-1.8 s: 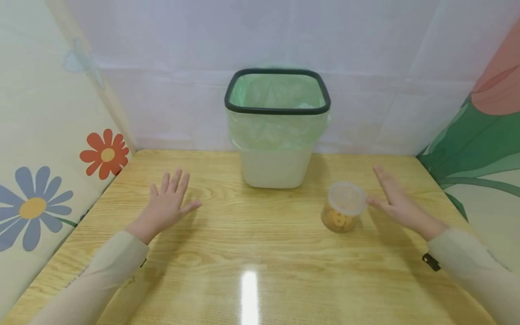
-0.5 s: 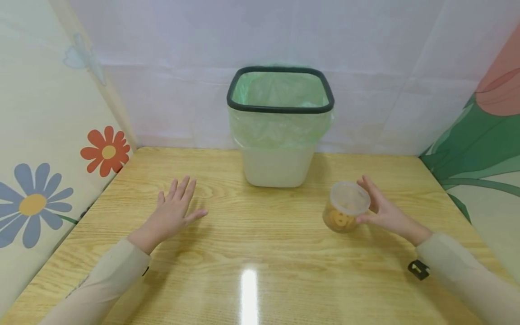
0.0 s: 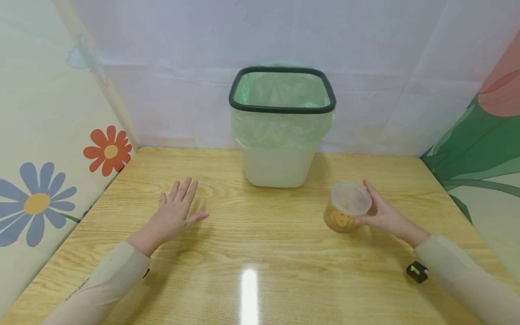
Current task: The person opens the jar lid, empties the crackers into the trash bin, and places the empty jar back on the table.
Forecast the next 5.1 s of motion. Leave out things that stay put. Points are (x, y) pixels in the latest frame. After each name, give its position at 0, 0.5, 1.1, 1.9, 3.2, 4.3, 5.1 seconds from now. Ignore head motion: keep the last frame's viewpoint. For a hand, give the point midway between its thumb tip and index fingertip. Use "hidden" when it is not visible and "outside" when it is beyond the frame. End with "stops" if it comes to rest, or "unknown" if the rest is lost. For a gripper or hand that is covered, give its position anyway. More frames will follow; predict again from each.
clear plastic cracker jar: (346, 210) (346, 210) (346, 210) (335, 210) (318, 210) (310, 209) (301, 209)
translucent round jar lid: (351, 198) (352, 199) (351, 199) (339, 198) (320, 197) (312, 197) (303, 196)
right hand: (352, 200) (349, 201) (342, 203) (331, 203) (313, 203) (305, 202) (295, 202)

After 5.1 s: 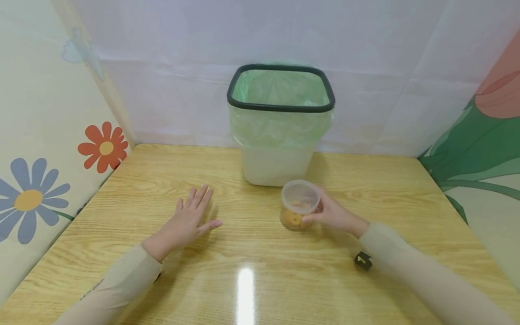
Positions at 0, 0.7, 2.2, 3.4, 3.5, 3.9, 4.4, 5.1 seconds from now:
clear plastic cracker jar: (299, 209) (295, 208) (287, 208) (277, 209) (276, 208) (275, 209) (271, 209) (267, 210)
translucent round jar lid: (301, 196) (297, 196) (288, 196) (278, 196) (277, 196) (275, 196) (271, 196) (267, 197)
right hand: (293, 202) (290, 201) (282, 201) (273, 202) (272, 201) (270, 202) (266, 202) (262, 202)

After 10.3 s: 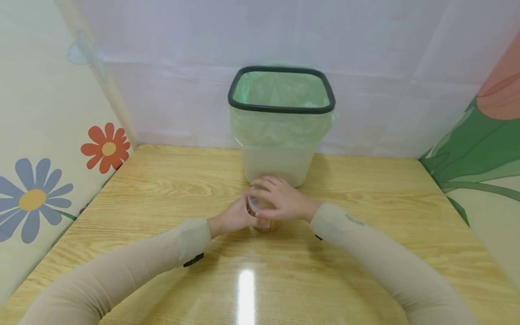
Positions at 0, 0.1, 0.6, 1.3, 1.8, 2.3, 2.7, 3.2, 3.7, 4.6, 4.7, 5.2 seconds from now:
left hand: (259, 206) (259, 205) (259, 204) (262, 208) (262, 207) (263, 210) (264, 216) (264, 207) stops

